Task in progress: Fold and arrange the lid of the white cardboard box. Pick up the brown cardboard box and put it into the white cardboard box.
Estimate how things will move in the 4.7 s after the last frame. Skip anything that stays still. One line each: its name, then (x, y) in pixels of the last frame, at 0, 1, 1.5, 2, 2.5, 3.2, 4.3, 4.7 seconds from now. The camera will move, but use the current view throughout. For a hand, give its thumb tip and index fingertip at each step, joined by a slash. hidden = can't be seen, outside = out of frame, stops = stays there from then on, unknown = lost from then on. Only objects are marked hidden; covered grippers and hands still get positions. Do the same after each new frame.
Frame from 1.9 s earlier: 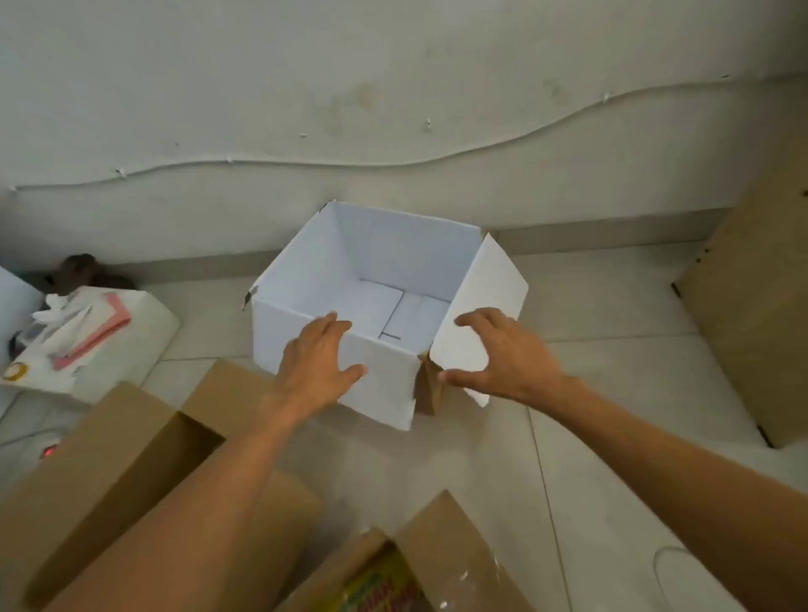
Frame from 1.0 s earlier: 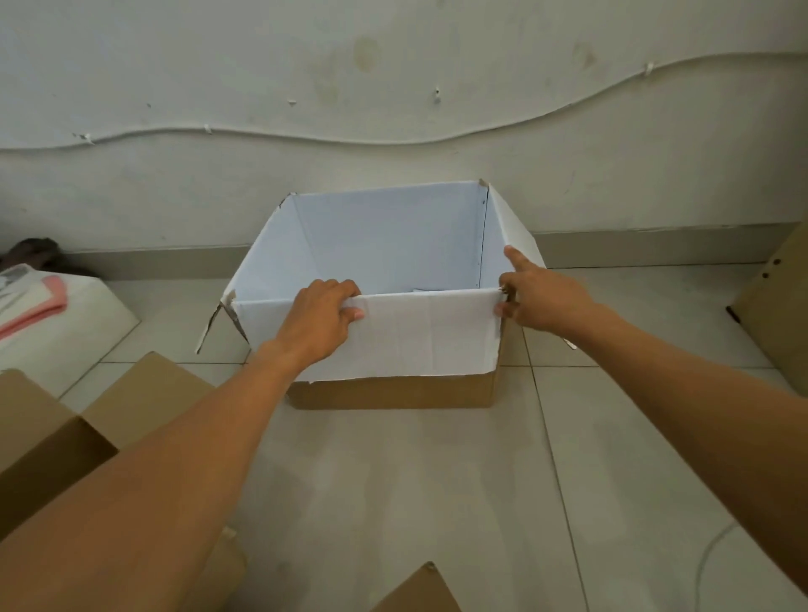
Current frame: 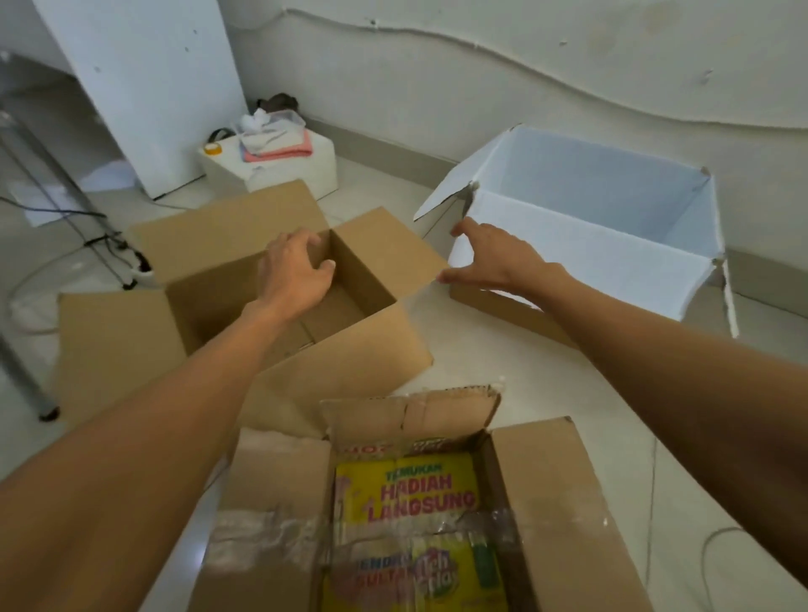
plain brown cardboard box: (259, 315) (280, 322) (268, 286) (290, 169) (453, 62) (695, 34) (622, 168) (615, 176)
left hand: (331, 259)/(319, 238) (201, 370)/(192, 371) (163, 314)/(159, 293) (158, 183)/(160, 167) (299, 50)/(302, 28) (522, 23)/(497, 63) (529, 144)/(512, 149) (502, 160)/(505, 152)
right hand: (436, 274)/(454, 231) (372, 300)/(408, 285) (385, 291)/(381, 291) (425, 160)/(422, 178) (659, 55)/(643, 74) outside (733, 199)/(744, 218) (722, 219)/(715, 218)

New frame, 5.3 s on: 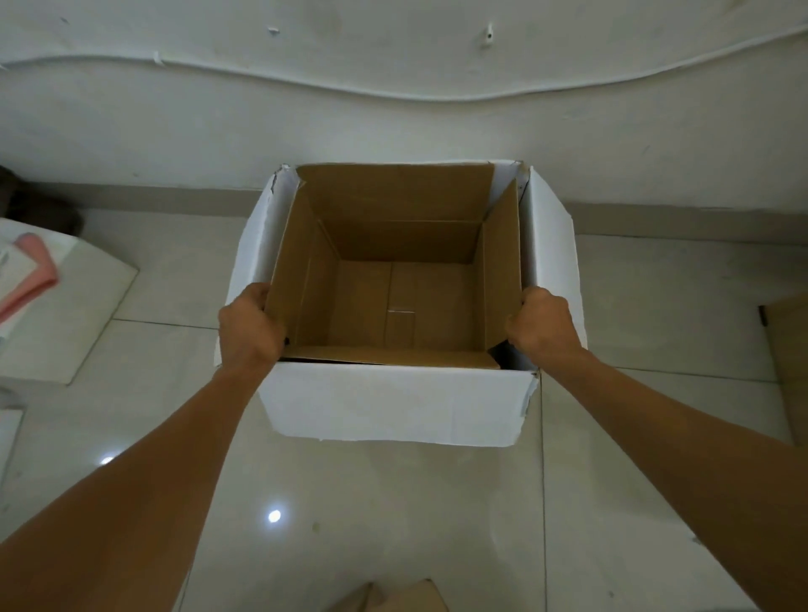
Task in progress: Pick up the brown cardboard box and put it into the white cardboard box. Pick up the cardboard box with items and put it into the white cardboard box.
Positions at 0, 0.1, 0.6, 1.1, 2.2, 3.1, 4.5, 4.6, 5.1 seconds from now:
taped cardboard box with yellow print inside: (391, 598) (391, 598) (391, 598) (391, 598) outside outside (389, 265) stops
left hand: (276, 322)/(274, 290) (281, 332)/(268, 287) (267, 325)/(248, 306) (216, 576)/(202, 529) outside outside (236, 198)/(239, 202) (243, 203)/(245, 206) (285, 240)/(284, 242)
right hand: (516, 320)/(512, 315) (513, 323)/(520, 303) (483, 322)/(506, 300) (418, 597)/(459, 542) outside outside (522, 235)/(522, 240) (513, 240)/(514, 242) (483, 274)/(488, 277)

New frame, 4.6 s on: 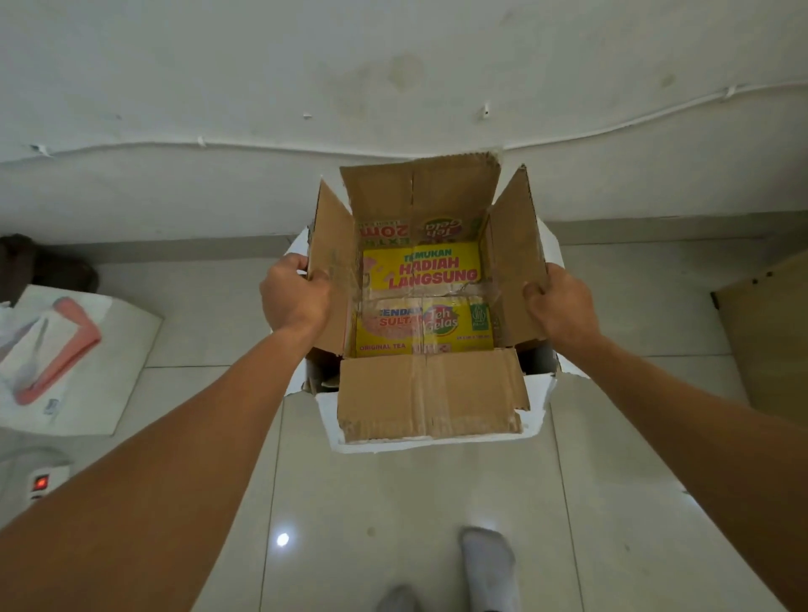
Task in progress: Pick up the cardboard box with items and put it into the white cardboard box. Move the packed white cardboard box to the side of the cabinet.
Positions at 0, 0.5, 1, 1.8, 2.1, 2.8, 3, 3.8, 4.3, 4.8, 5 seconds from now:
white cardboard box: (429, 347) (429, 347) (429, 347) (429, 347) (429, 347) (455, 338) (497, 353) (657, 378) (715, 379) (734, 377) (725, 375)
plain brown cardboard box: (423, 294) (423, 294) (423, 294) (423, 294) (423, 294) (465, 300) (512, 318) (703, 350) (768, 353) (791, 354) (780, 351)
taped cardboard box with yellow print inside: (424, 300) (420, 301) (419, 304) (419, 308) (419, 308) (456, 315) (500, 331) (672, 361) (731, 361) (751, 361) (743, 359)
left hand: (317, 269)/(318, 271) (336, 289)/(334, 290) (339, 293)/(335, 292) (328, 316)/(293, 287) (334, 354)/(295, 349) (348, 357)/(349, 358) (390, 362)/(394, 372) (567, 395)/(572, 401) (626, 396)/(651, 409) (652, 400)/(677, 414) (653, 400)/(658, 408)
right hand: (532, 278)/(530, 278) (502, 300)/(504, 301) (501, 310)/(503, 307) (525, 312)/(533, 293) (526, 341)/(562, 319) (594, 369)/(585, 363) (640, 396)/(635, 386) outside outside outside outside

